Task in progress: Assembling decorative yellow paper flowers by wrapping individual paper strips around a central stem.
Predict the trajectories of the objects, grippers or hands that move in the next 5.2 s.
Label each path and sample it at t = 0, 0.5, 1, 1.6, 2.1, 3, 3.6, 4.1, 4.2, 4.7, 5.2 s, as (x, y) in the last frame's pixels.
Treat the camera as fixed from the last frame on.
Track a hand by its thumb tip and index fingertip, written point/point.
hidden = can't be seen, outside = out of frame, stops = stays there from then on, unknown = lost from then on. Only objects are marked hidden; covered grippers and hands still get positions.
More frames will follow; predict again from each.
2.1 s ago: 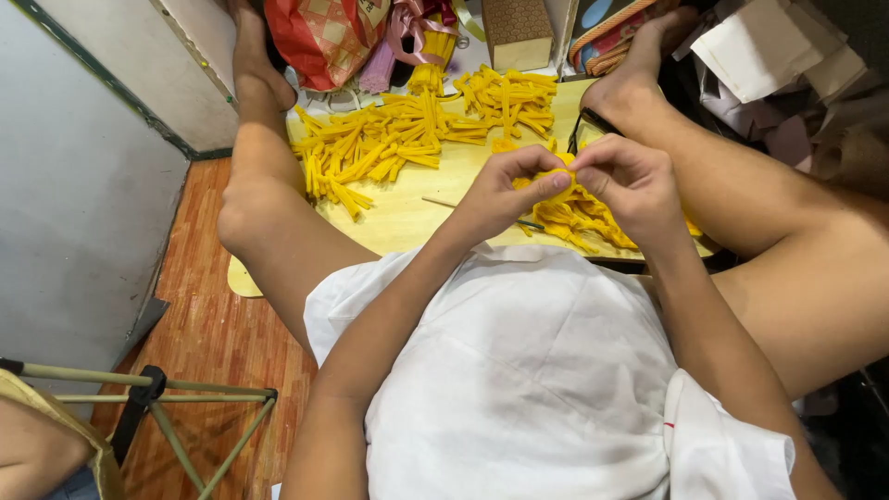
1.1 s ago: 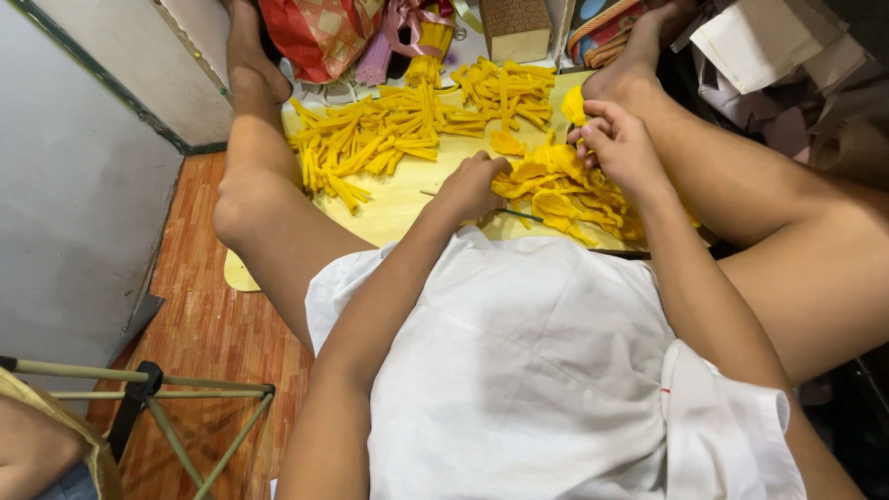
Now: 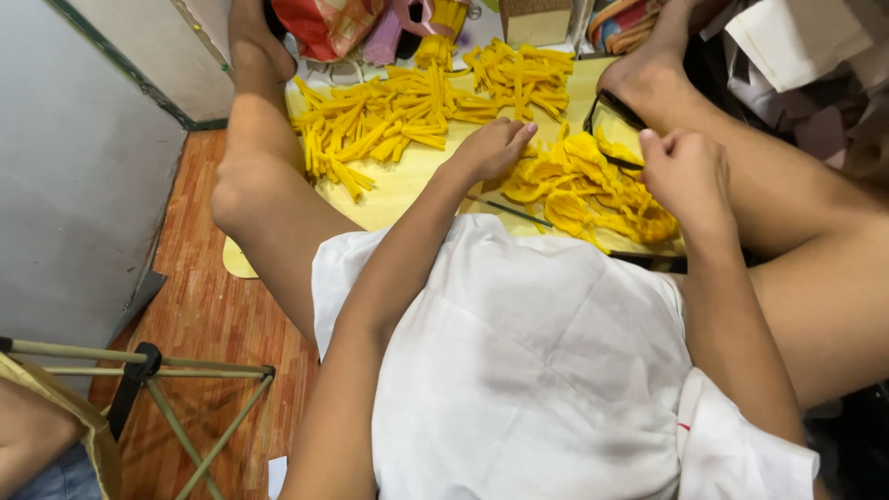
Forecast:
bundle of yellow strips on a twisted yellow stem: (521, 97) (521, 79) (545, 105) (541, 113) (561, 129) (558, 126) (524, 96) (549, 98) (570, 106) (554, 105) (554, 96)
left hand: (535, 124)/(522, 150) (522, 100)/(524, 117) (529, 108)/(540, 124) (524, 100)/(537, 124) (566, 142)/(565, 133) (553, 132)/(559, 128) (509, 85)/(514, 79) (543, 98)/(544, 79) (559, 118)/(558, 103) (555, 120)/(553, 130) (565, 110)/(563, 119)
right hand: (646, 132)/(647, 173) (661, 121)/(656, 172) (571, 132)/(604, 69) (563, 152)/(569, 116) (572, 135)/(576, 135) (605, 121)/(598, 130) (614, 118)/(608, 129) (552, 157)/(555, 126) (581, 133)/(581, 117) (594, 118)/(587, 117) (544, 147)/(545, 153)

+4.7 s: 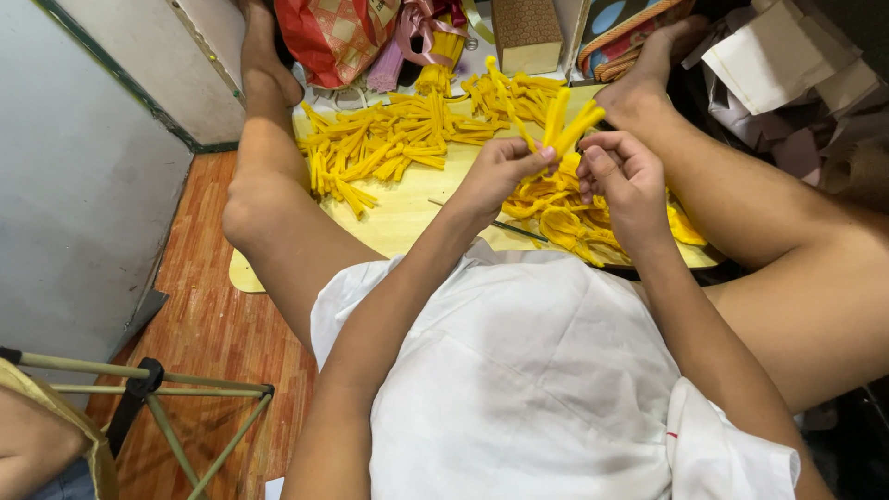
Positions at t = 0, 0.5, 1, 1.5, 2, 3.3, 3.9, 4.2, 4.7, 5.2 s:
bundle of yellow strips on a twisted yellow stem: (553, 136) (553, 128) (512, 111) (506, 108) (487, 114) (487, 107) (470, 105) (554, 155) (554, 152) (537, 133)
left hand: (554, 150)/(552, 159) (563, 140)/(561, 149) (521, 118)/(523, 131) (515, 118)/(519, 132) (495, 111)/(503, 122) (494, 112)/(497, 122) (479, 102)/(482, 117) (553, 166)/(551, 176) (554, 165)/(544, 171) (527, 144)/(527, 153)
right hand: (590, 148)/(584, 148) (544, 174)/(545, 180) (544, 171)/(544, 181) (561, 164)/(559, 173) (598, 144)/(594, 144) (574, 161)/(576, 176) (566, 179)/(586, 214) (678, 130)/(684, 164) (641, 131)/(641, 123) (589, 151)/(589, 176)

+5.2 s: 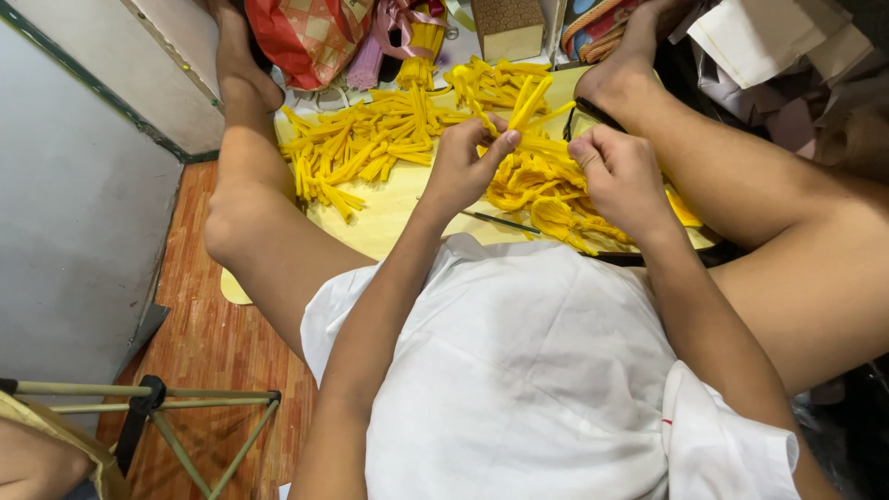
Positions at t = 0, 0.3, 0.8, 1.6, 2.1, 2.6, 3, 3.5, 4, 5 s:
bundle of yellow strips on a twisted yellow stem: (521, 122) (520, 116) (551, 138) (553, 128) (553, 141) (554, 147) (544, 146) (558, 149) (530, 121) (568, 147)
left hand: (511, 134)/(512, 143) (513, 128)/(516, 137) (531, 152)/(524, 157) (542, 139)/(533, 150) (551, 160)/(539, 170) (548, 161)/(538, 165) (528, 161)/(523, 161) (537, 154)/(539, 151) (514, 130)/(508, 143) (548, 151)/(541, 157)
right hand: (575, 137)/(578, 163) (574, 127)/(594, 143) (590, 139)/(586, 163) (572, 137)/(571, 152) (607, 114)/(614, 96) (598, 123)/(603, 133) (584, 147)/(579, 160) (589, 137)/(589, 156) (566, 129)/(577, 144) (561, 156)/(565, 148)

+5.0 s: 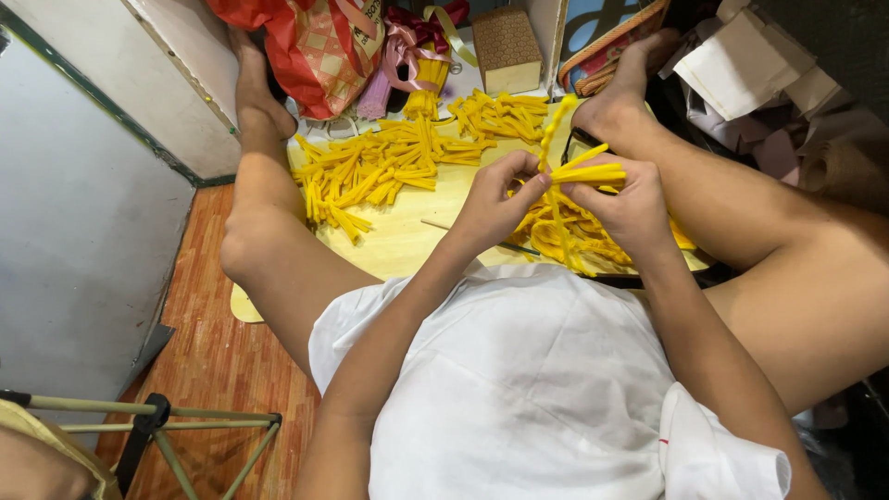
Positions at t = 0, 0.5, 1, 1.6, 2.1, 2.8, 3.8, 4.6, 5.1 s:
bundle of yellow strips on a twisted yellow stem: (567, 174) (549, 157) (549, 157) (546, 158) (539, 157) (524, 150) (547, 167) (535, 176) (522, 158)
left hand: (548, 177)/(542, 182) (519, 153)/(517, 180) (525, 157)/(520, 180) (521, 158)/(519, 181) (512, 151)/(516, 176) (507, 147)/(511, 148) (540, 172)/(536, 174) (525, 178)/(526, 178) (514, 157)/(513, 161)
right hand: (560, 182)/(564, 175) (570, 169)/(580, 170) (582, 153)/(587, 138) (592, 159)/(595, 147) (590, 152)/(591, 150) (556, 180)/(558, 190) (586, 159)/(581, 166) (567, 183)/(570, 203) (563, 175)/(563, 198)

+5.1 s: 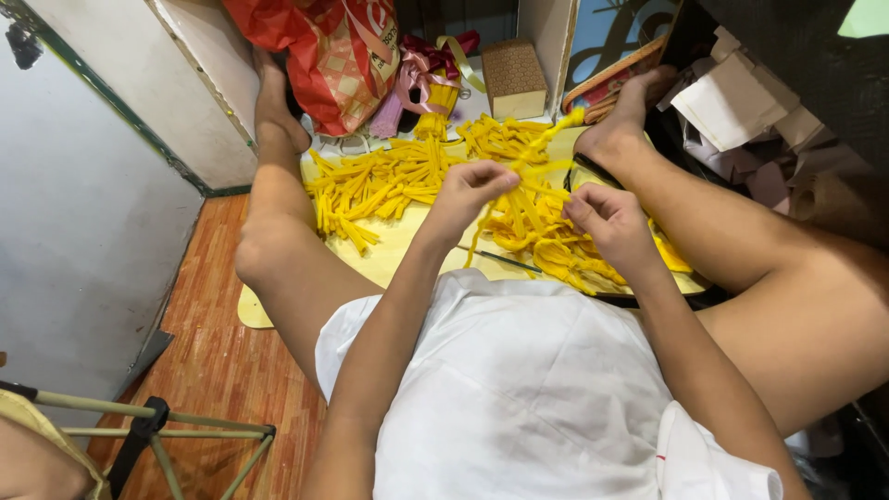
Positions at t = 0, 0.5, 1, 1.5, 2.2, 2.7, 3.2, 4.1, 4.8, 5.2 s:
bundle of yellow strips on a twisted yellow stem: (528, 178) (573, 189) (588, 175) (568, 199) (567, 221) (561, 249) (561, 242) (564, 236) (560, 238) (553, 244)
left hand: (521, 177)/(519, 181) (561, 197)/(555, 194) (582, 231)/(597, 208) (558, 214)/(575, 184) (568, 262)/(599, 238) (562, 299)/(609, 289) (559, 212)/(595, 266) (564, 280)/(601, 257) (560, 289)/(601, 268) (553, 292)/(601, 253)
right hand: (566, 196)/(566, 218) (572, 194)/(574, 190) (599, 172)/(592, 192) (583, 199)/(587, 191) (574, 202)/(579, 197) (561, 242)/(549, 234) (597, 202)/(544, 208) (572, 200)/(574, 201) (563, 200)/(572, 201) (565, 226)/(559, 217)

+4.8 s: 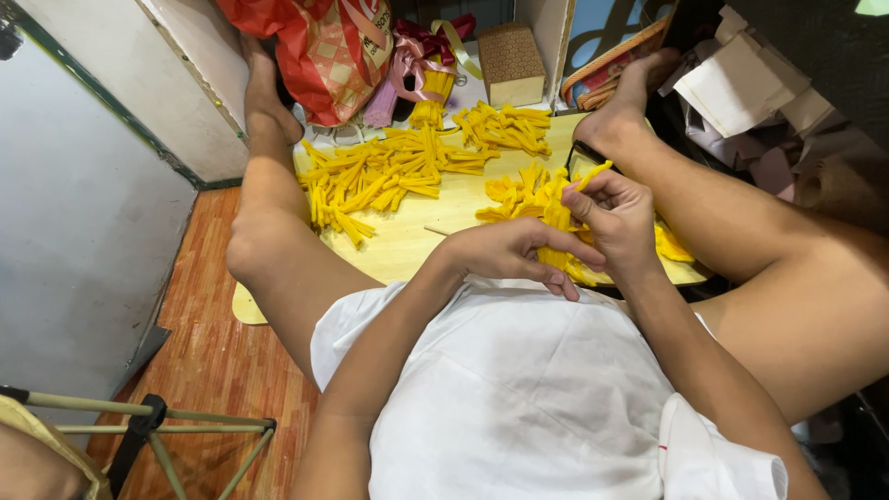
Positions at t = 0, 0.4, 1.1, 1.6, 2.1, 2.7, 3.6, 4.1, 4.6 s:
bundle of yellow strips on a twisted yellow stem: (560, 229) (553, 236) (565, 238) (549, 183) (538, 183) (512, 170) (503, 169) (531, 188) (526, 180)
left hand: (561, 281)/(603, 259) (553, 285)/(603, 245) (541, 287)/(596, 229) (560, 189)/(560, 162) (554, 188)/(557, 171) (529, 172)/(533, 161) (521, 168)/(522, 154) (556, 198)/(557, 186) (539, 179)/(538, 172)
right hand: (563, 190)/(572, 191) (566, 217)/(559, 207) (590, 218)/(584, 208) (572, 191)/(577, 181) (558, 198)/(560, 188) (581, 179)/(573, 177) (570, 199)/(569, 201) (572, 187)/(571, 182) (543, 205)/(547, 206)

